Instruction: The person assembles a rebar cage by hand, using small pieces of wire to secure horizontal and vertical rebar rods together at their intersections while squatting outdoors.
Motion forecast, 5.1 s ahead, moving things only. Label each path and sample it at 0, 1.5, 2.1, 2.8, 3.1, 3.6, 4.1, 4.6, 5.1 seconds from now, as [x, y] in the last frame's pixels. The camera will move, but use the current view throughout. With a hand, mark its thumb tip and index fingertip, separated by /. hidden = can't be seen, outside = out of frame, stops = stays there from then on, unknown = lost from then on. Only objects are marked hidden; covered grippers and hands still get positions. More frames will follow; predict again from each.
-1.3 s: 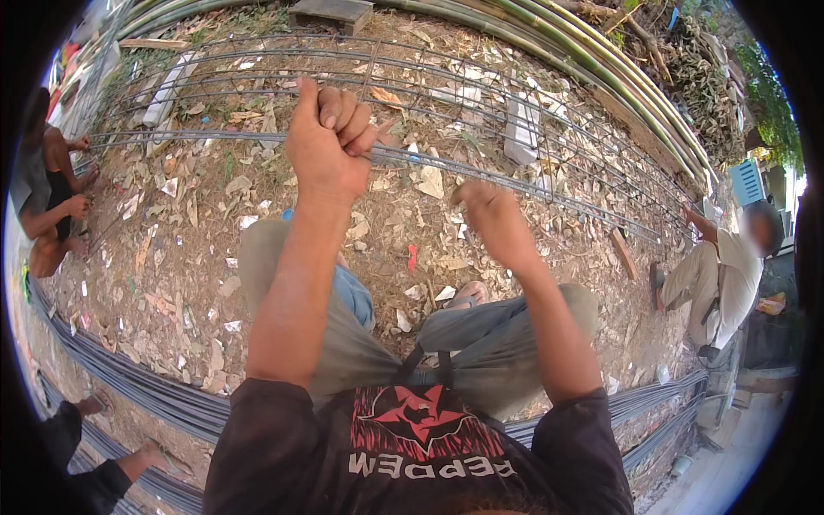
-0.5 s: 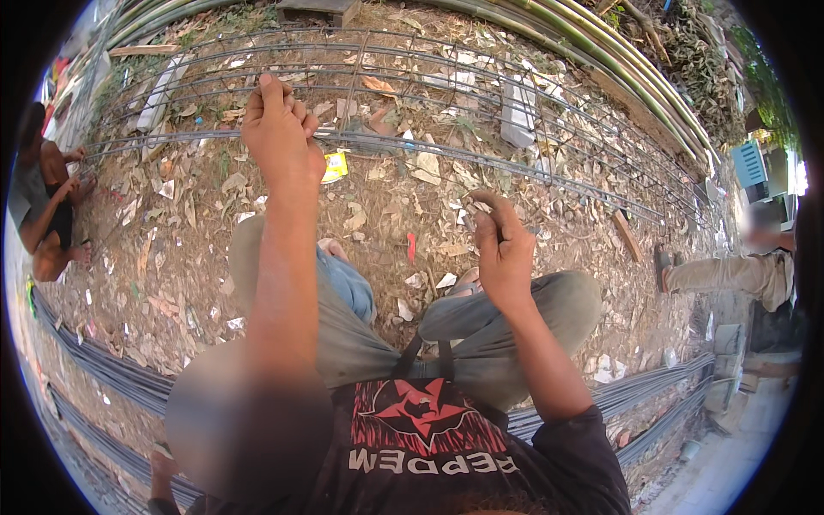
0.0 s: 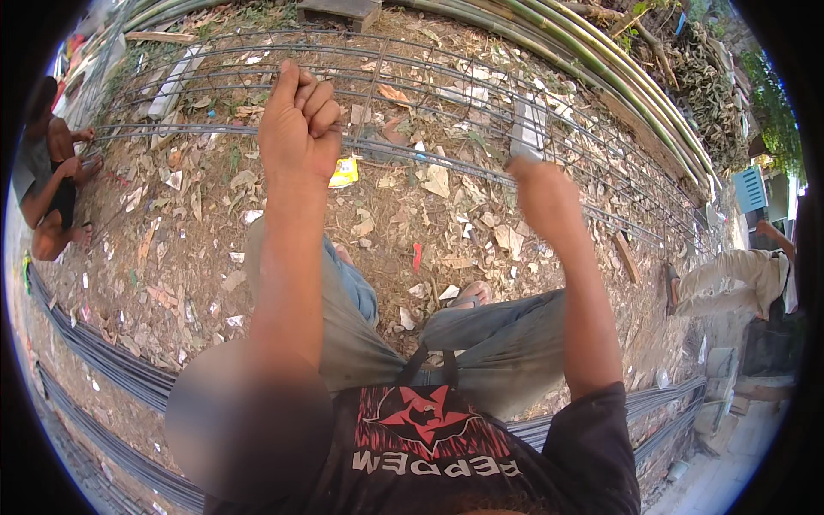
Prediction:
thin piece of tie wire: hidden hidden hidden hidden hidden [268, 288] [277, 268] [245, 228] outside
left hand: [287, 65]/[298, 82] [275, 350]/[271, 352] [276, 284]/[272, 291] [291, 293]/[281, 292] [281, 277]/[272, 283] [290, 286]/[279, 287] [294, 270]/[284, 275] [252, 228]/[258, 229] outside
right hand: [523, 178]/[517, 172] [445, 79]/[438, 76] [460, 98]/[471, 88] [490, 218]/[489, 184] [480, 228]/[479, 198] [472, 230]/[450, 200] [469, 231]/[449, 203] [469, 224]/[458, 194] [459, 223]/[465, 171]

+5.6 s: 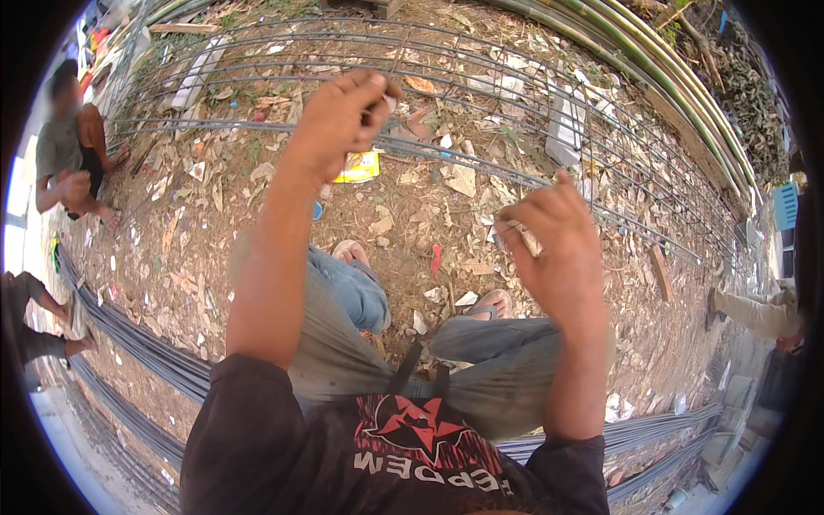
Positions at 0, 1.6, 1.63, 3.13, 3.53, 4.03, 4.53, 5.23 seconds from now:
thin piece of tie wire: [390, 85] [529, 176] [536, 179] [548, 199] [548, 188] [555, 191] [530, 198] [424, 188]
left hand: [380, 85]/[396, 100] [509, 168]/[499, 178] [515, 179]/[504, 188] [543, 204]/[536, 233] [545, 208]/[536, 226] [549, 218]/[536, 217] [534, 220]/[527, 228] [426, 190]/[425, 218]
right hand: [509, 225]/[517, 225] [565, 174]/[554, 160] [565, 175]/[554, 164] [556, 193]/[543, 187] [563, 184]/[560, 165] [564, 188]/[563, 168] [548, 200]/[544, 189] [621, 188]/[621, 196]

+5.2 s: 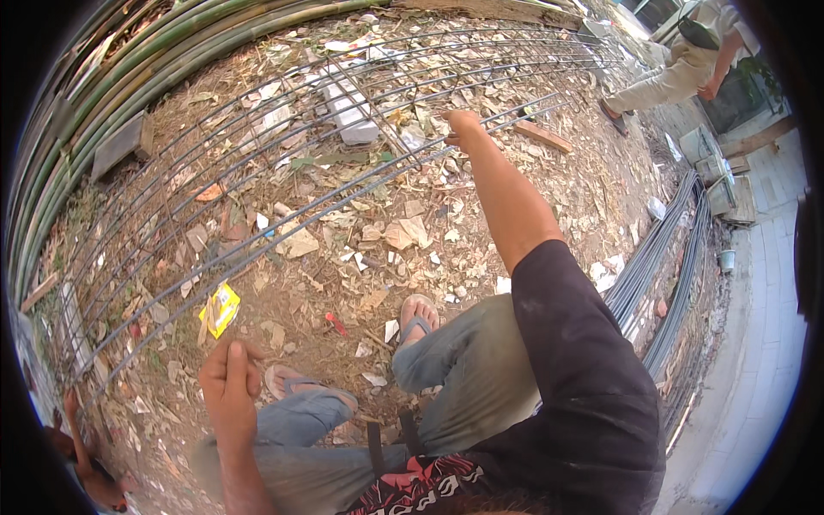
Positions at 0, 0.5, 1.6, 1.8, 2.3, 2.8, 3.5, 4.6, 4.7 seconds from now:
long steel rebar rod: [251, 238] [264, 247] [258, 230] [241, 190] [176, 303] [176, 303] [168, 294] [180, 300] [177, 294]
thin piece of tie wire: [239, 341] [252, 336] [257, 297] [230, 278] [256, 303] [287, 317] [268, 308] [251, 293] [265, 214]
left hand: [240, 343]/[263, 360] [243, 332]/[264, 353] [252, 304]/[269, 301] [229, 285]/[254, 280] [250, 316]/[283, 324] [292, 344]/[320, 354] [164, 232]/[200, 259] [150, 249]/[169, 293] [161, 249]/[179, 295]
right hand: [446, 114]/[453, 119] [448, 136]/[460, 134] [443, 110]/[449, 115] [462, 80]/[472, 74] [257, 298]/[247, 284] [291, 305]/[301, 303] [289, 308]/[287, 296] [269, 312]/[263, 278] [304, 189]/[304, 189]

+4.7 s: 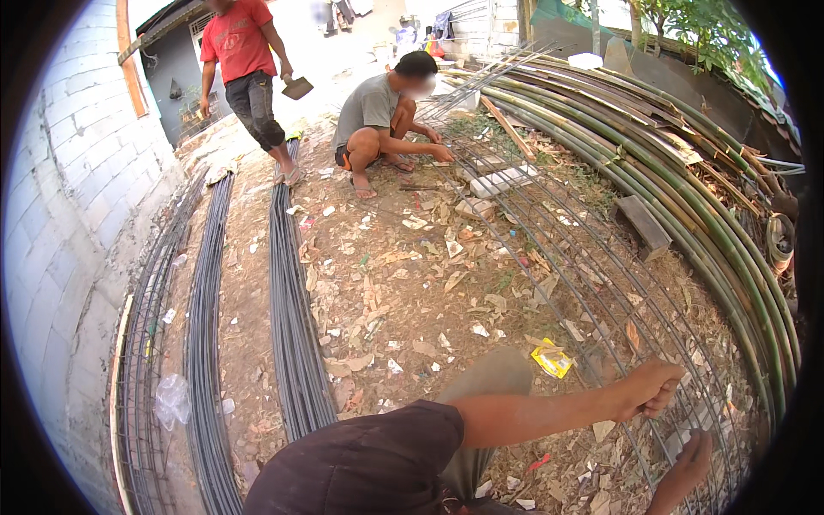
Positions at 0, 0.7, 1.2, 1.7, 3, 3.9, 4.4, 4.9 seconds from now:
long steel rebar rod: [613, 350] [610, 347] [609, 349] [629, 355] [638, 388] [628, 373] [632, 367] [638, 375]
thin piece of tie wire: [689, 425] [624, 427] [628, 427] [589, 390] [621, 417] [610, 396] [598, 394] [600, 404]
left hand: [678, 367]/[656, 381] [681, 341]/[660, 356] [676, 342]/[652, 360] [579, 233]/[576, 248] [636, 341]/[643, 379] [619, 292]/[618, 320] [630, 298]/[619, 325] [647, 314]/[633, 343]
right hand: [692, 437]/[688, 436] [619, 449]/[619, 444] [629, 450]/[625, 450] [589, 439]/[590, 436] [601, 437]/[603, 434] [606, 425]/[597, 426] [582, 440]/[585, 438] [580, 441]/[584, 438]

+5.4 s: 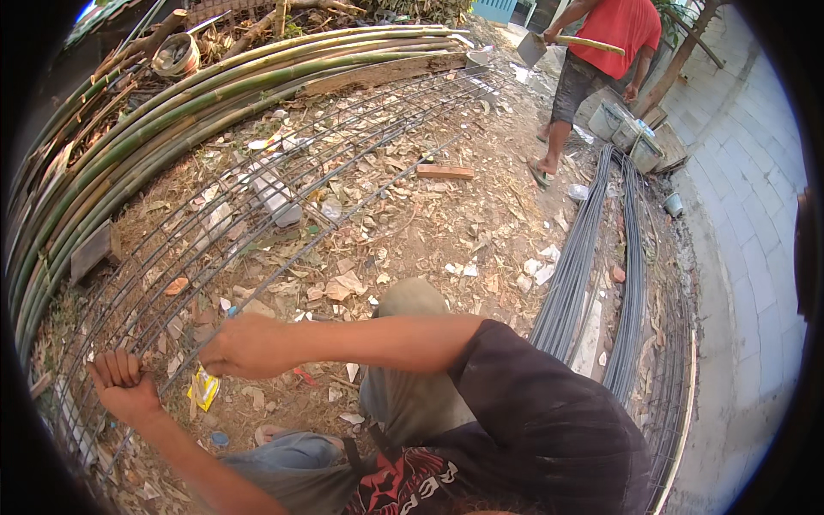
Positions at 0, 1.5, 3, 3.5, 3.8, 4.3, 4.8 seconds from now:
thin piece of tie wire: [187, 364] [203, 386] [212, 352] [214, 382] [220, 394] [213, 367] [214, 397]
left hand: [91, 357]/[113, 382] [90, 359]/[115, 380] [134, 329]/[158, 318] [106, 354]/[129, 379] [104, 357]/[128, 383] [123, 350]/[148, 371] [123, 343]/[149, 372]
right hand: [222, 371]/[220, 367] [241, 383]/[249, 377] [224, 357]/[227, 359] [236, 381]/[241, 397] [246, 399]/[250, 409] [243, 383]/[240, 368] [231, 390]/[237, 384]

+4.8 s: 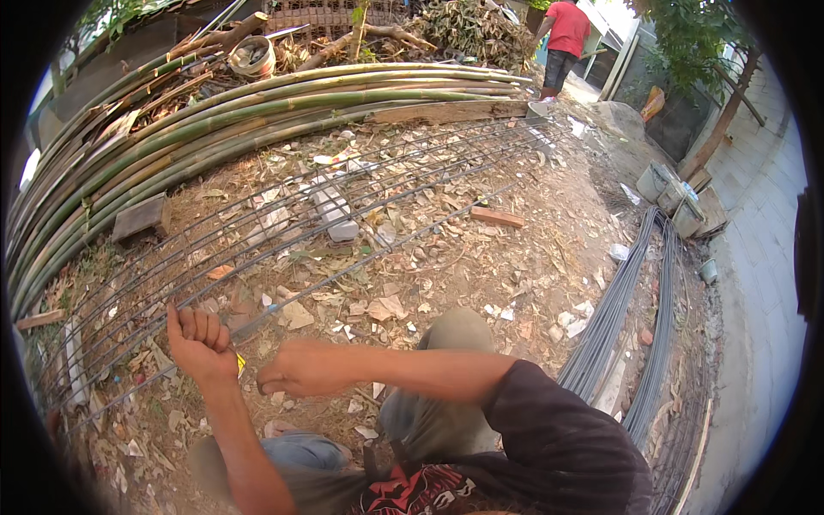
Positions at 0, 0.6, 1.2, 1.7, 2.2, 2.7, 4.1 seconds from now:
thin piece of tie wire: [250, 375] [227, 352] [247, 364] [231, 374] [222, 364] [247, 327] hidden
left hand: [169, 303]/[189, 336] [95, 374]/[108, 360] [122, 344]/[137, 354] [127, 339]/[141, 355] [122, 326]/[140, 352] [100, 364]/[109, 382] [240, 336]/[221, 322]
right hand: [269, 372]/[275, 369] [308, 348]/[310, 345] [275, 389]/[263, 360] [269, 389]/[263, 373] [266, 383]/[268, 376] [276, 354]/[276, 343] [327, 216]/[325, 221]

